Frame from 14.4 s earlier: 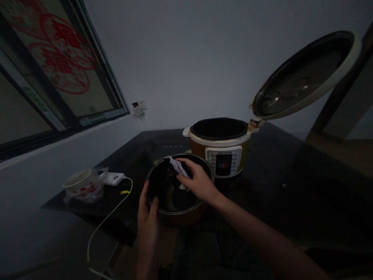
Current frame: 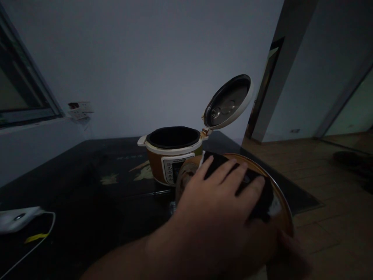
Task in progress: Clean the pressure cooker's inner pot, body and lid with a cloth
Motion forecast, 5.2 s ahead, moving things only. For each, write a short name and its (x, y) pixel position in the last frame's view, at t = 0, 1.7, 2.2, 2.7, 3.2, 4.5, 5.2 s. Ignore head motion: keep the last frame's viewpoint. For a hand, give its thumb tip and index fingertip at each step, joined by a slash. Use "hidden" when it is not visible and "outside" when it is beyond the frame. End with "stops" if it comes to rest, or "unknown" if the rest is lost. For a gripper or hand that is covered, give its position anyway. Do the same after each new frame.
gold inner pot with black interior: (245, 210) (230, 218) (229, 210) (232, 203) (234, 198) (232, 205) (234, 205)
black and white cloth: (240, 183) (174, 167) (221, 168) (229, 237) (200, 204) (217, 225) (186, 198)
left hand: (260, 211)/(264, 182) (172, 171)/(175, 172) (225, 185)/(237, 158) (225, 257)/(250, 242) (200, 216)/(199, 188) (219, 248)/(226, 211) (189, 207)/(190, 184)
right hand: (268, 228)/(262, 206) (276, 225)/(266, 212) (266, 220)/(258, 206) unknown

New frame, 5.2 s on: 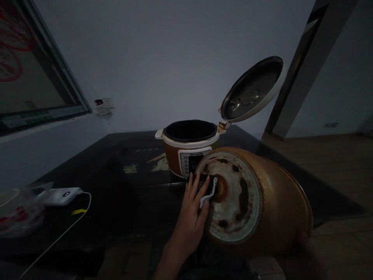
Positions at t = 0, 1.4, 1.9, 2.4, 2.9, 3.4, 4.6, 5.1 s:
gold inner pot with black interior: (254, 202) (278, 187) (252, 183) (248, 184) (248, 183) (248, 184) (251, 187) (256, 194)
black and white cloth: (204, 191) hidden (222, 216) (224, 214) (225, 213) (225, 213) (206, 208) (188, 188)
right hand: (292, 225)/(283, 207) (307, 227)/(306, 218) (268, 216)/(264, 216) (263, 211)/(259, 208) (263, 209)/(257, 204) (262, 210)/(257, 206) (261, 215)/(254, 211) (253, 197)/(246, 189)

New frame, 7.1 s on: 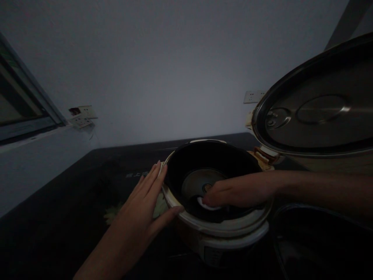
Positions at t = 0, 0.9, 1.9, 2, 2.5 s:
black and white cloth: (211, 204) (210, 211) (209, 169) (210, 168) (211, 163)
right hand: (202, 202)/(222, 216) (197, 210)/(202, 211) (204, 165)/(202, 171) (204, 163)/(202, 169) (205, 157)/(202, 163)

